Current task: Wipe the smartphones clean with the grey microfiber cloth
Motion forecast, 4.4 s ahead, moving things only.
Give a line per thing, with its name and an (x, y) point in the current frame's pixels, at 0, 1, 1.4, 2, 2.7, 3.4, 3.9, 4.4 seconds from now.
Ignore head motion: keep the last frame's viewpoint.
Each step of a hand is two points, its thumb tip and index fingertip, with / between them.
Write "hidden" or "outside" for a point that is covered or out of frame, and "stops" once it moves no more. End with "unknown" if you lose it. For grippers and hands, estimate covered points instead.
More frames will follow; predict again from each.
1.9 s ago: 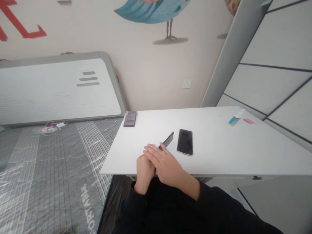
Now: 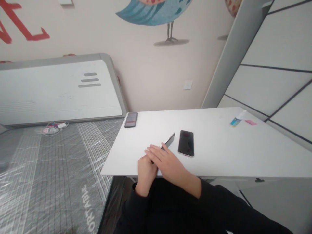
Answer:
large black smartphone: (166, 145) (162, 148) (162, 148) (161, 149) (162, 146) (160, 149) (162, 147) (162, 146)
right hand: (160, 160)/(147, 150) (169, 146)/(159, 139) (171, 144)/(160, 135) (167, 145)/(156, 139) (170, 138)/(159, 134) (161, 144)/(156, 144) (168, 138)/(159, 135) (168, 138)/(157, 134)

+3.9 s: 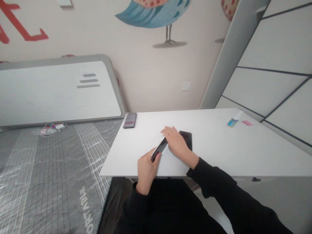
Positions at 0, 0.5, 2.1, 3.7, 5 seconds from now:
large black smartphone: (161, 147) (161, 147) hidden (165, 144) (167, 140)
grey microfiber cloth: hidden hidden hidden (151, 146) (158, 137)
right hand: (167, 138)/(158, 135) (167, 139)/(156, 134) (157, 156)/(145, 149) (149, 161)/(141, 155) (157, 156)/(144, 154)

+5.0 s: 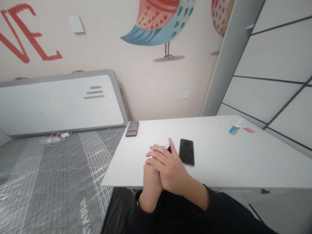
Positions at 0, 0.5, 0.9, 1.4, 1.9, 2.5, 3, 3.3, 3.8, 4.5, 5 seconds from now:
large black smartphone: (169, 149) (164, 155) (162, 156) (162, 155) (161, 155) (160, 155) (164, 153) (162, 157) (162, 156) stops
grey microfiber cloth: (159, 146) (166, 146) (163, 150) (166, 152) (161, 159) (165, 151) (165, 146) (165, 155) (161, 158) (166, 148) (165, 150)
right hand: (159, 165)/(145, 163) (169, 156)/(160, 143) (157, 156)/(155, 144) (158, 154)/(157, 147) (158, 156)/(153, 152) (156, 153)/(156, 143) (158, 156)/(159, 140) (158, 155)/(155, 150) (157, 155)/(150, 153) (155, 153)/(157, 139) (155, 153)/(155, 142)

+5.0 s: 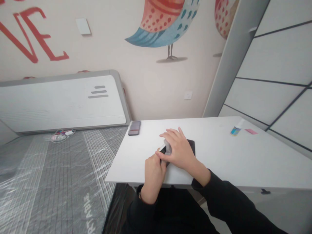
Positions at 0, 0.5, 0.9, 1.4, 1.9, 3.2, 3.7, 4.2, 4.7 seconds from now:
large black smartphone: (163, 151) (163, 151) (167, 147) (168, 143) (168, 147) stops
lilac-backed smartphone: (192, 146) (192, 146) (192, 146) (192, 146) (191, 150) (168, 139) (169, 139) (168, 139) (167, 132)
clear phone case: hidden hidden hidden hidden hidden (168, 141) (167, 141) (167, 141) (165, 135)
grey microfiber cloth: (168, 147) (167, 147) (200, 138) (206, 136) (210, 138) stops
left hand: (160, 158)/(164, 155) (161, 157)/(162, 156) (159, 138)/(157, 136) (161, 136)/(158, 135) (200, 164)/(183, 153) (160, 140)/(166, 130) (160, 139)/(166, 130) (160, 139)/(165, 130) (158, 135)/(162, 124)
right hand: (158, 150)/(158, 140) (157, 149)/(157, 143) (199, 130)/(196, 132) (203, 137)/(201, 131) (193, 140)/(191, 142) (175, 140)/(171, 140) (172, 137)/(169, 137) (172, 137)/(169, 137) (172, 140)/(167, 131)

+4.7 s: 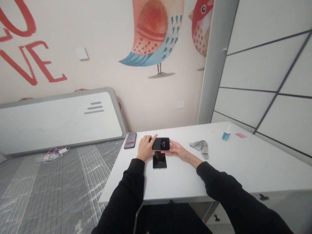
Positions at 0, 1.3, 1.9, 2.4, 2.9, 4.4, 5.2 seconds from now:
lilac-backed smartphone: (160, 144) (161, 145) (160, 143) (141, 137) (147, 137) (177, 185) (181, 179)
clear phone case: (161, 146) (162, 147) (163, 149) (162, 138) (175, 151) stops
grey microfiber cloth: (201, 147) (201, 147) (201, 147) (201, 147) (201, 147) (186, 171) (180, 177)
left hand: (154, 146)/(156, 135) (155, 148)/(158, 134) (164, 156)/(160, 135) (145, 136)/(148, 133) (151, 140)/(149, 134) (175, 196)/(165, 167) (175, 194)/(163, 166)
right hand: (167, 151)/(162, 141) (166, 151)/(163, 143) (168, 149)/(164, 142) (171, 139)/(169, 138) (179, 135)/(179, 132) (180, 192)/(173, 176) (171, 205)/(167, 181)

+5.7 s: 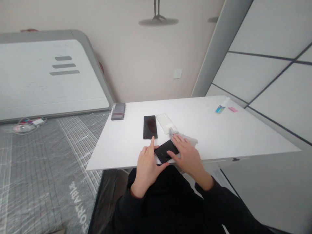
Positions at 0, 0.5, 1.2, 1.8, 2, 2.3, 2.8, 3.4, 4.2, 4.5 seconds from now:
grey microfiber cloth: (182, 138) (184, 145) (184, 146) (177, 152) (183, 140) (170, 148) (179, 140) (183, 141) (178, 139) (172, 155)
right hand: (167, 153)/(168, 138) (178, 160)/(172, 148) (178, 161)/(173, 149) (174, 169)/(168, 155) (174, 152)/(174, 139) (155, 172)/(157, 151) (165, 156)/(166, 139) (174, 152)/(173, 139) (166, 153)/(166, 139) (163, 181)/(160, 159)

